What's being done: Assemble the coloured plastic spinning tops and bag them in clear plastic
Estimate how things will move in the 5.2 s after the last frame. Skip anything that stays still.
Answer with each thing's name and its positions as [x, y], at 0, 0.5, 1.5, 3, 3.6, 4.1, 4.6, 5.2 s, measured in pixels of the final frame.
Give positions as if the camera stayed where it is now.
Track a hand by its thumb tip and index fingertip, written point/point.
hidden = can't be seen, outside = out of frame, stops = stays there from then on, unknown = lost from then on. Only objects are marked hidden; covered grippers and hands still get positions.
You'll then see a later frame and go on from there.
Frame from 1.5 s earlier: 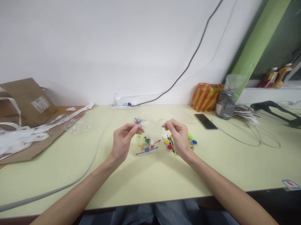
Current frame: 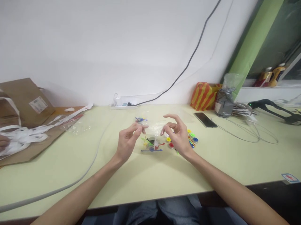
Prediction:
clear plastic bag of coloured top parts: [152, 142] [151, 142] [159, 112] [158, 118] stops
white plastic disc: [166, 135] [166, 135] [166, 135] hidden [157, 137] stops
left hand: [143, 128]/[148, 127] [144, 132]/[147, 125] [137, 126]/[139, 128] [161, 141]/[168, 132] [157, 136]/[157, 140] [154, 143]/[160, 141] [153, 141]/[159, 139] [153, 138]/[159, 139]
right hand: [165, 127]/[163, 118] [160, 126]/[158, 125] [159, 101]/[161, 105] [165, 127]/[164, 126] [172, 137]/[171, 138] [173, 141]/[173, 142] [171, 140]/[172, 142] [170, 128]/[167, 131]

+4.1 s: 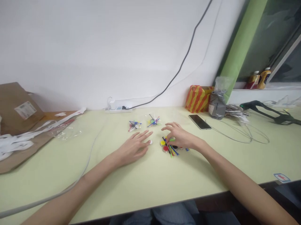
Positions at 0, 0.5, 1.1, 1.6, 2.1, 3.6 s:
white plastic stick: hidden hidden hidden [149, 132] [151, 134] [151, 138]
left hand: [148, 148]/[154, 145] [147, 145]/[153, 144] [146, 143]/[153, 143] [146, 139]/[145, 139] [143, 136]/[142, 139] [144, 141]/[151, 141]
right hand: [168, 145]/[168, 146] [165, 144]/[166, 146] [164, 131]/[161, 135] [154, 131]/[151, 134] [157, 130]/[158, 132] [159, 136]/[155, 139]

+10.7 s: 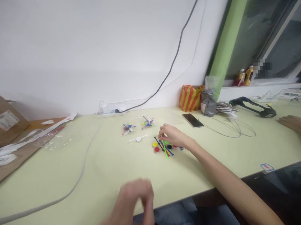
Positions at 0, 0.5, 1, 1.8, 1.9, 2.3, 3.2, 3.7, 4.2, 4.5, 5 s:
yellow plastic disc: [155, 144] [155, 144] [156, 145] [154, 146] [153, 146] [152, 146] [148, 148] [148, 148] [149, 148] [149, 147] [146, 146]
yellow plastic stick: hidden hidden hidden [160, 136] [159, 134] [157, 131] [149, 139] [148, 143] stops
left hand: [153, 193]/[154, 187] [148, 149]/[159, 146] [147, 148]/[158, 148] [145, 147]/[155, 147] [145, 147]/[155, 147] [145, 147]/[155, 145] [146, 142]/[145, 146] [145, 145]/[142, 152] [148, 147]/[147, 152] [147, 147]/[145, 152] [147, 147]/[146, 149]
right hand: [160, 138]/[160, 141] [164, 142]/[163, 145] [167, 142]/[164, 147] [160, 136]/[160, 139] [161, 134]/[160, 136] [161, 127]/[160, 128] [149, 138]/[152, 138] [149, 143]/[153, 145] [150, 144]/[155, 147] [152, 142]/[155, 142] [155, 150]/[156, 150]

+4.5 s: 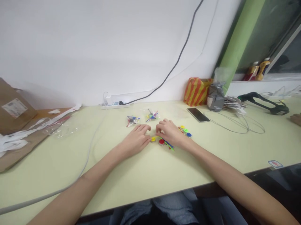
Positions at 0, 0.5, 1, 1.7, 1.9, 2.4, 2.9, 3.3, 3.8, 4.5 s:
yellow plastic disc: [153, 139] [150, 138] [144, 136] hidden hidden hidden hidden hidden hidden hidden
yellow plastic stick: [154, 137] [152, 136] [146, 134] hidden hidden hidden hidden hidden hidden hidden
red plastic disc: [161, 142] [159, 141] [155, 142] stops
red plastic stick: hidden hidden [165, 137] [164, 135] [161, 130] [154, 133] [154, 135] [154, 137] [154, 138] [154, 141]
left hand: [151, 138]/[149, 143] [151, 139]/[150, 140] [144, 136]/[144, 137] [155, 143]/[158, 142] [156, 142]/[157, 139] [152, 134]/[151, 135] [154, 137]/[153, 138] [153, 140]/[153, 142] [151, 139]/[153, 145] [144, 142]/[150, 147]
right hand: [156, 133]/[159, 134] [159, 142]/[160, 142] [168, 137]/[166, 137] [165, 130]/[163, 132] [165, 123]/[164, 126] [160, 129]/[159, 132] [157, 133]/[157, 134] [155, 136]/[154, 134] [156, 137]/[157, 137] [158, 139]/[159, 143]

